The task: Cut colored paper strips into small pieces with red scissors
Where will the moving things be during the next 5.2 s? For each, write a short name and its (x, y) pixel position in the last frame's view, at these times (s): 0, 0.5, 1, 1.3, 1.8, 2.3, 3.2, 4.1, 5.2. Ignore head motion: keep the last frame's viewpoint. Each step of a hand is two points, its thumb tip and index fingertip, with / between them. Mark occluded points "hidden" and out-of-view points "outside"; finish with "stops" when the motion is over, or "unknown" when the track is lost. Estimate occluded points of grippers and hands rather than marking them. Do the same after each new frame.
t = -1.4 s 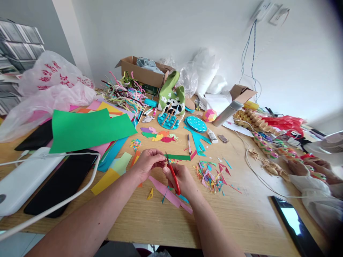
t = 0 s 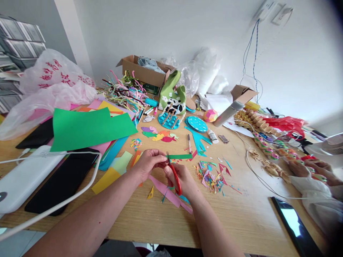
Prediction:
red scissors: (173, 171) (173, 171) (173, 172) (174, 172) (174, 172) (174, 172) (176, 192) (179, 177) (177, 174)
green paper strip: (180, 156) (180, 159) (180, 161) (179, 164) (179, 164) (179, 165) (167, 154) (169, 160) (171, 159)
left hand: (169, 159)/(166, 160) (169, 158)/(167, 159) (169, 159)/(166, 160) (168, 158)/(166, 159) (167, 158)/(166, 159) (168, 158)/(167, 159) (160, 149)/(157, 149) (167, 156)/(164, 158) (169, 157)/(166, 158)
right hand: (162, 168)/(169, 180) (162, 167)/(169, 179) (163, 167)/(170, 180) (162, 168)/(170, 179) (162, 169)/(170, 181) (162, 169)/(169, 180) (170, 195)/(172, 207) (168, 175)/(175, 189) (166, 170)/(172, 184)

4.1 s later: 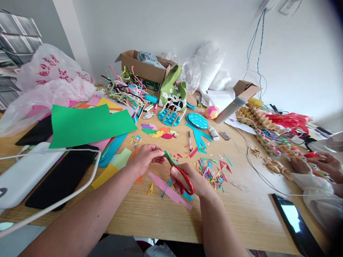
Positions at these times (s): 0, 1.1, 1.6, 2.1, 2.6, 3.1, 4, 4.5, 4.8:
right hand: (167, 172)/(174, 185) (165, 166)/(172, 181) (162, 167)/(170, 182) (162, 168)/(170, 181) (163, 167)/(168, 180) stops

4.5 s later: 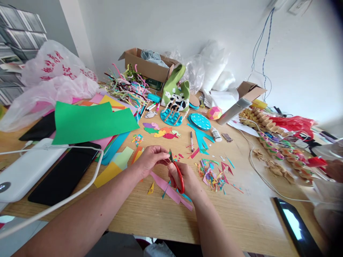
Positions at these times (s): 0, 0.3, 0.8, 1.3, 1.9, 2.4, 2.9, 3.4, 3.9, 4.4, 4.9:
red scissors: (176, 170) (176, 170) (176, 170) (176, 170) (176, 171) (176, 171) (176, 171) (176, 171) (176, 171) (178, 170) (185, 166)
green paper strip: (171, 157) (171, 157) (171, 157) (170, 158) (170, 159) (169, 160) (167, 163) stops
right hand: (165, 165)/(171, 179) (165, 165)/(171, 179) (164, 165)/(171, 179) (164, 165)/(170, 179) (164, 166)/(171, 179) (164, 166)/(170, 180) (164, 165)/(171, 180) (164, 165)/(171, 179) (164, 166)/(172, 180) (166, 163)/(173, 177) (170, 160)/(176, 168)

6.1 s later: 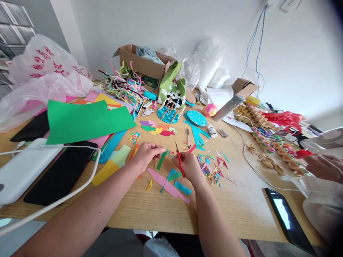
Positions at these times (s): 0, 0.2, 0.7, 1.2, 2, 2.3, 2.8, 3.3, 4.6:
red scissors: (180, 160) (179, 161) (177, 159) (182, 159) (187, 154) (183, 160) (177, 162) (171, 164) (173, 164)
green paper strip: (162, 160) (163, 159) (165, 156) (172, 156) (170, 145) (168, 149) (157, 138) (155, 138) (157, 145)
left hand: (168, 150)/(164, 154) (167, 150)/(166, 153) (165, 147)/(166, 147) (167, 149)/(168, 149) (170, 153)/(171, 142) (172, 150)/(168, 142) (166, 146)/(163, 147) (165, 144)/(161, 146) (168, 151)/(166, 153)
right hand: (175, 160)/(175, 164) (176, 160)/(178, 165) (176, 156)/(179, 160) (169, 158)/(175, 160) (174, 153)/(175, 162) (169, 156)/(173, 161) (165, 156)/(171, 166) (159, 161)/(166, 172) (162, 160)/(165, 169)

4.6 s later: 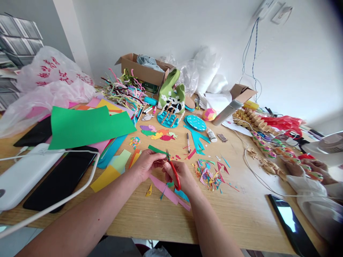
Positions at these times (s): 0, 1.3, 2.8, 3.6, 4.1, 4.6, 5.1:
green paper strip: (157, 150) (158, 150) (161, 146) (163, 146) (164, 146) (167, 146) (171, 148)

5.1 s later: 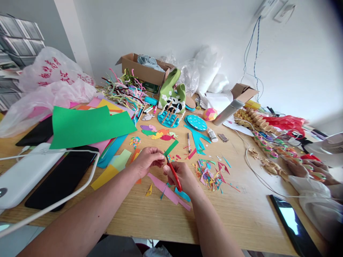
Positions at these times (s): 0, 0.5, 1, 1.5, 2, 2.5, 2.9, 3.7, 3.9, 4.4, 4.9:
green paper strip: (171, 148) (173, 149) (176, 152) (176, 154) (177, 155) (177, 155) (177, 157) (177, 159) (176, 162) stops

